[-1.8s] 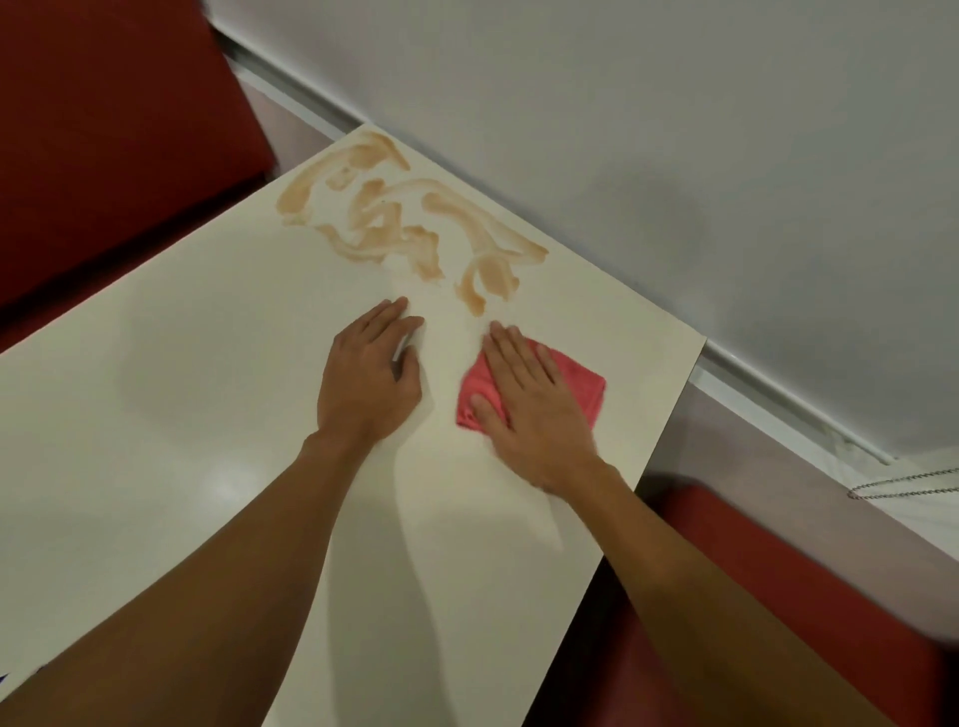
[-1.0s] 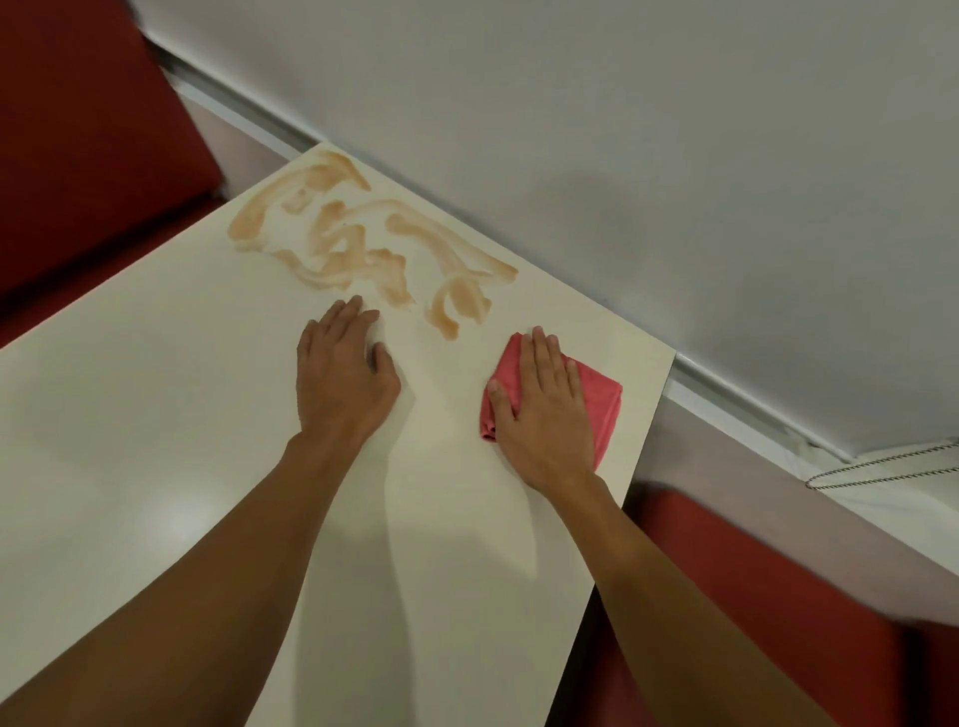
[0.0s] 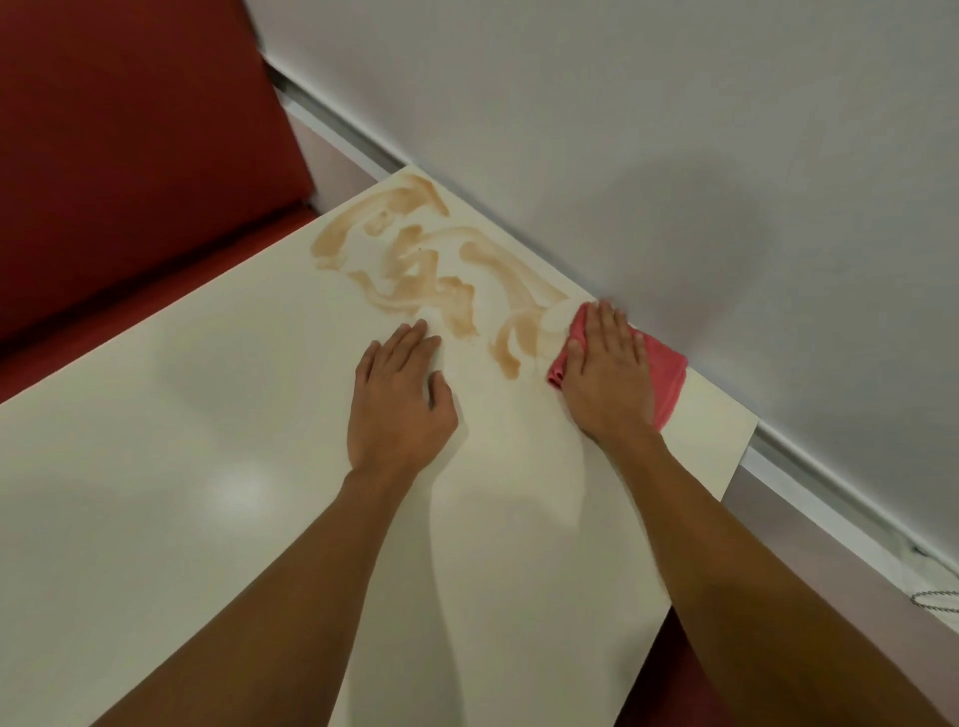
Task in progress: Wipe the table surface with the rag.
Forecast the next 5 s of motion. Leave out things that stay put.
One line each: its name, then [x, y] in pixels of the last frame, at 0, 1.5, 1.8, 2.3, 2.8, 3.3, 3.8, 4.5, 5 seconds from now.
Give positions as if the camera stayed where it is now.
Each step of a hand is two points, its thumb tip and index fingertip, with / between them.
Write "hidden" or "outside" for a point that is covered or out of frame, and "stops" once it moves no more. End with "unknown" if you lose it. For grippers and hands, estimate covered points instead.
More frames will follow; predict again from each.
pink folded rag: [617, 367] [560, 437] [588, 412] [566, 389] [572, 364] [581, 364] [569, 328] [571, 342] [574, 368]
left hand: [434, 375]/[430, 338] [430, 379]/[430, 337] [427, 378]/[429, 336] [428, 380]/[430, 337] [428, 366]/[423, 333] [429, 362]/[422, 329] [429, 361]/[424, 328] [431, 366]/[425, 327] [403, 367]/[410, 331]
right hand: [581, 340]/[599, 305] [508, 419]/[535, 367] [537, 371]/[582, 341] [515, 355]/[554, 321] [527, 354]/[538, 308] [535, 358]/[538, 312] [528, 304]/[546, 268] [531, 334]/[530, 290] [528, 344]/[552, 304]

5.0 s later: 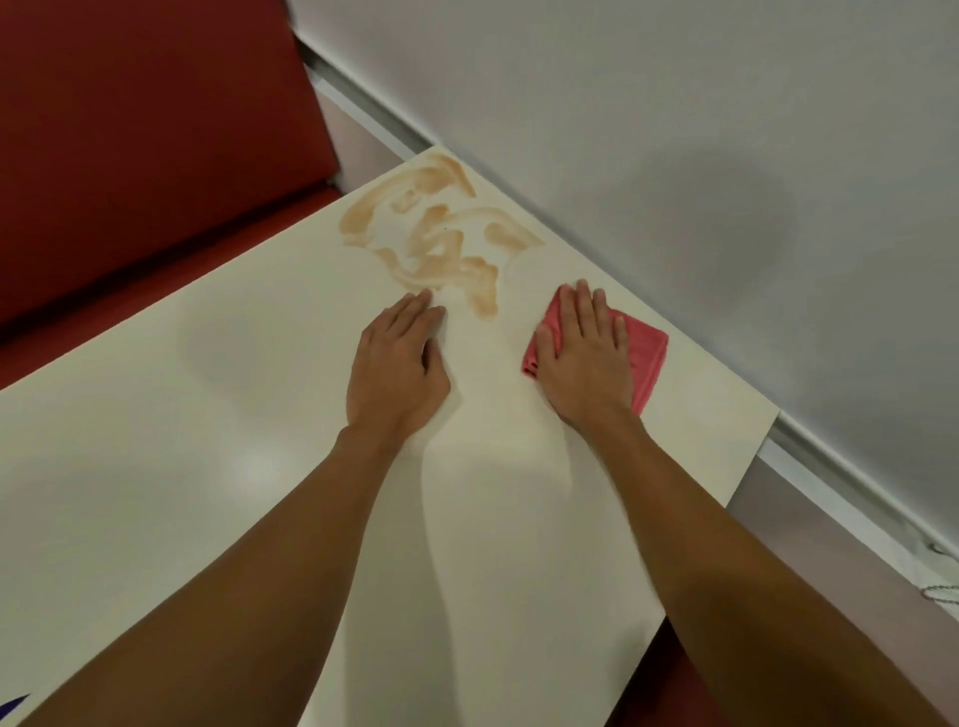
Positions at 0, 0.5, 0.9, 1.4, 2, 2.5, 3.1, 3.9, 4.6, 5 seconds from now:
pink folded rag: [595, 351] [558, 345] [553, 333] [522, 328] [560, 290] [530, 270] [556, 286] [543, 333] [502, 334] [509, 303]
left hand: [427, 343]/[434, 309] [420, 342]/[433, 309] [419, 348]/[430, 309] [418, 347]/[427, 309] [410, 316]/[405, 284] [414, 316]/[405, 286] [414, 314]/[406, 285] [400, 320]/[401, 284] stops
right hand: [550, 325]/[575, 287] [510, 316]/[546, 281] [505, 300]/[543, 270] [474, 314]/[498, 269] [520, 268]/[543, 233] [485, 253]/[503, 215] [516, 276]/[517, 236] [495, 320]/[510, 275] [453, 325]/[467, 278] [460, 289]/[474, 249]

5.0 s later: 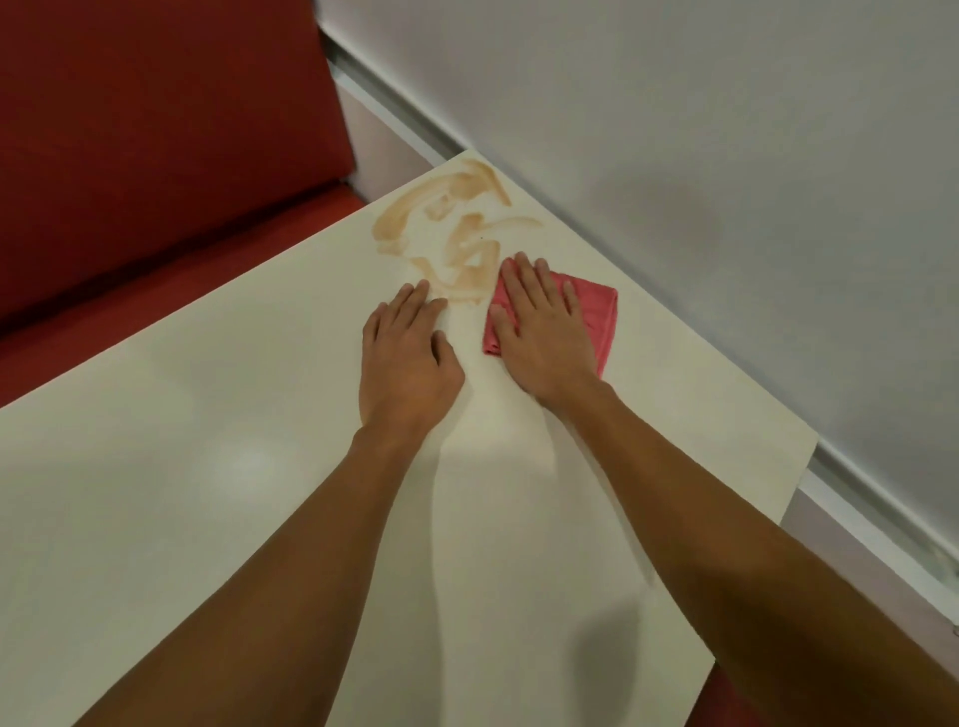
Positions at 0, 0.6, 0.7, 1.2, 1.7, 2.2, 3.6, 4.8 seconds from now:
pink folded rag: [550, 319] [569, 275] [558, 268] [552, 284] [566, 277] [546, 262] [546, 281] [539, 362]
left hand: [435, 333]/[434, 296] [426, 312]/[416, 279] [426, 312]/[416, 279] [425, 312]/[418, 277] [424, 311]/[416, 277] [423, 310]/[413, 277] [413, 322]/[407, 286] [400, 325]/[398, 289]
right hand: [501, 304]/[514, 262] [531, 256]/[545, 219] [513, 245]/[527, 209] [512, 283]/[502, 239] [527, 273]/[516, 233] [504, 243]/[515, 206] [503, 279]/[493, 238] [490, 356]/[492, 303]

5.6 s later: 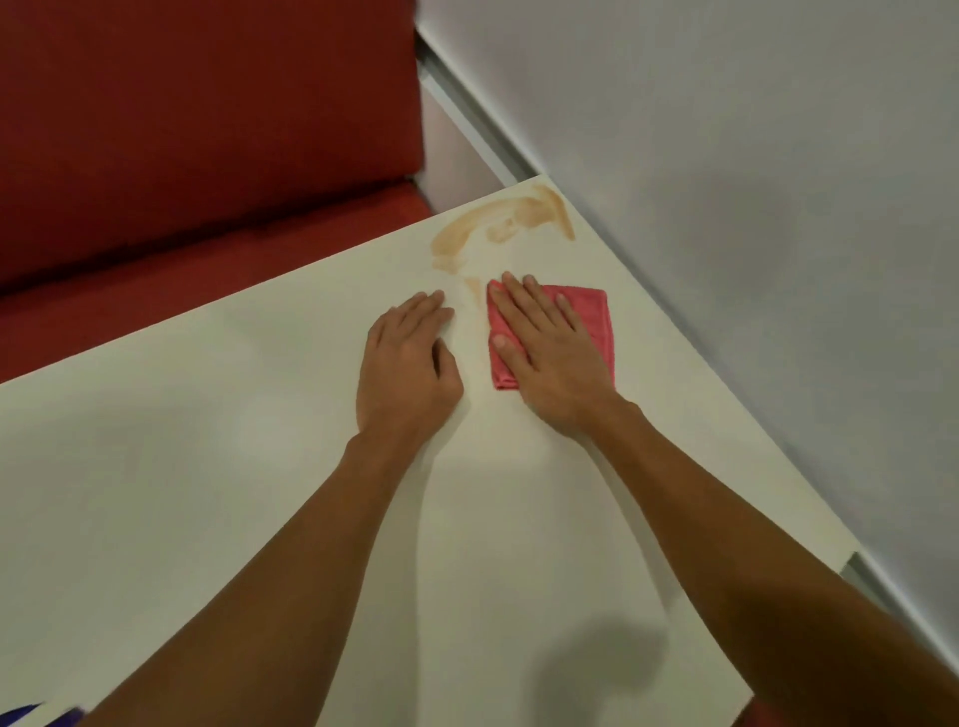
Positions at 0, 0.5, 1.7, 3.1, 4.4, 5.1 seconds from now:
pink folded rag: [551, 337] [563, 330] [582, 332] [569, 253] [555, 281] [540, 250]
left hand: [436, 346]/[445, 309] [437, 345]/[442, 308] [425, 315]/[420, 275] [425, 303]/[413, 265] stops
right hand: [503, 334]/[501, 283] [517, 324]/[516, 274] [539, 325]/[544, 275] [537, 232]/[553, 199] [514, 274]/[508, 231] [495, 238]/[499, 198]

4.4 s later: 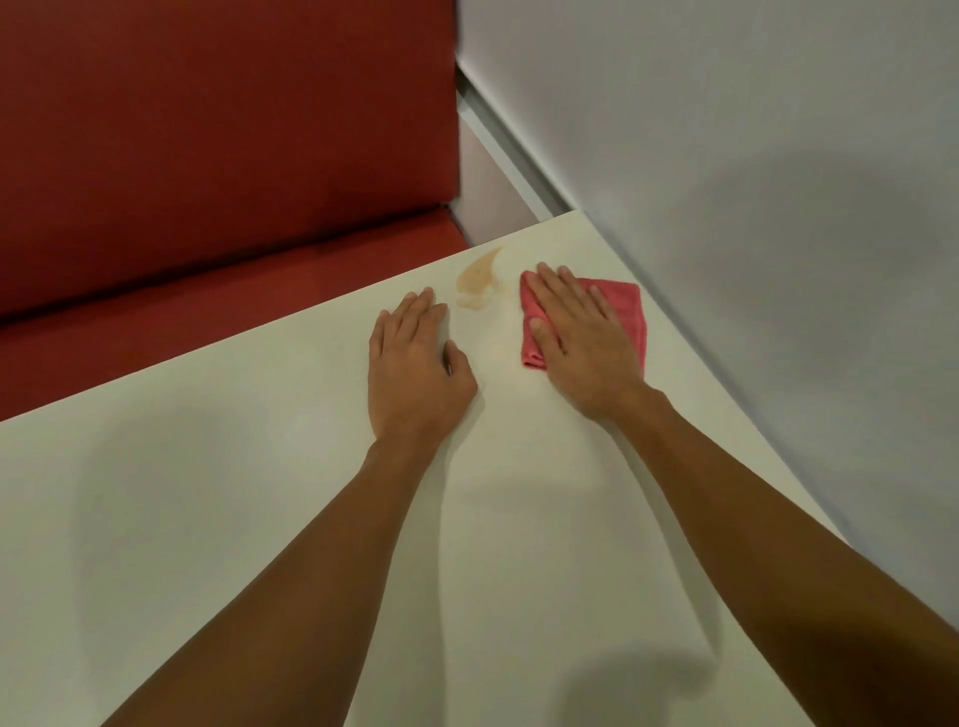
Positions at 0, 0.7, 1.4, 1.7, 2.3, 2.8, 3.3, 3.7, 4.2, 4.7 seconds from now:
pink folded rag: [583, 325] [568, 291] [570, 282] [551, 342] [575, 310] [562, 291] [550, 295] [580, 310] [576, 278] [480, 362]
left hand: [447, 343]/[437, 304] [446, 345]/[437, 305] [445, 343]/[436, 303] [444, 347]/[435, 305] [410, 348]/[401, 309] [407, 349]/[400, 310] [406, 350]/[401, 312] [405, 352]/[401, 313] [406, 353]/[402, 315] [361, 363]/[382, 318]
right hand: [539, 317]/[535, 271] [522, 278]/[529, 236] [524, 267]/[529, 226] [502, 331]/[503, 283] [529, 298]/[532, 254] [516, 272]/[528, 231] [497, 270]/[516, 231] [535, 292]/[544, 251] [531, 264]/[539, 228] [429, 366]/[418, 313]

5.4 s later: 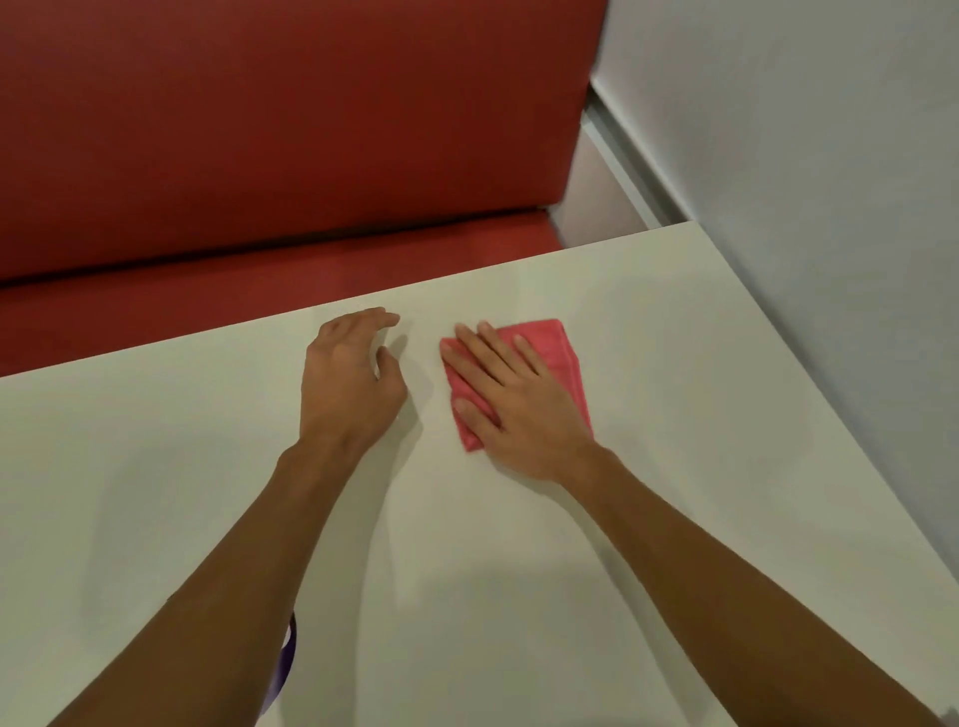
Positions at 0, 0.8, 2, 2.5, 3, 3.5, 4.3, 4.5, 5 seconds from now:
pink folded rag: [514, 384] [518, 569] [543, 688] outside outside outside outside outside hidden
left hand: [381, 356]/[392, 320] [388, 461]/[410, 418] [475, 604]/[483, 601] outside outside outside outside outside outside
right hand: [464, 398]/[453, 342] [450, 561]/[469, 483] [589, 620]/[581, 614] outside outside outside outside outside outside

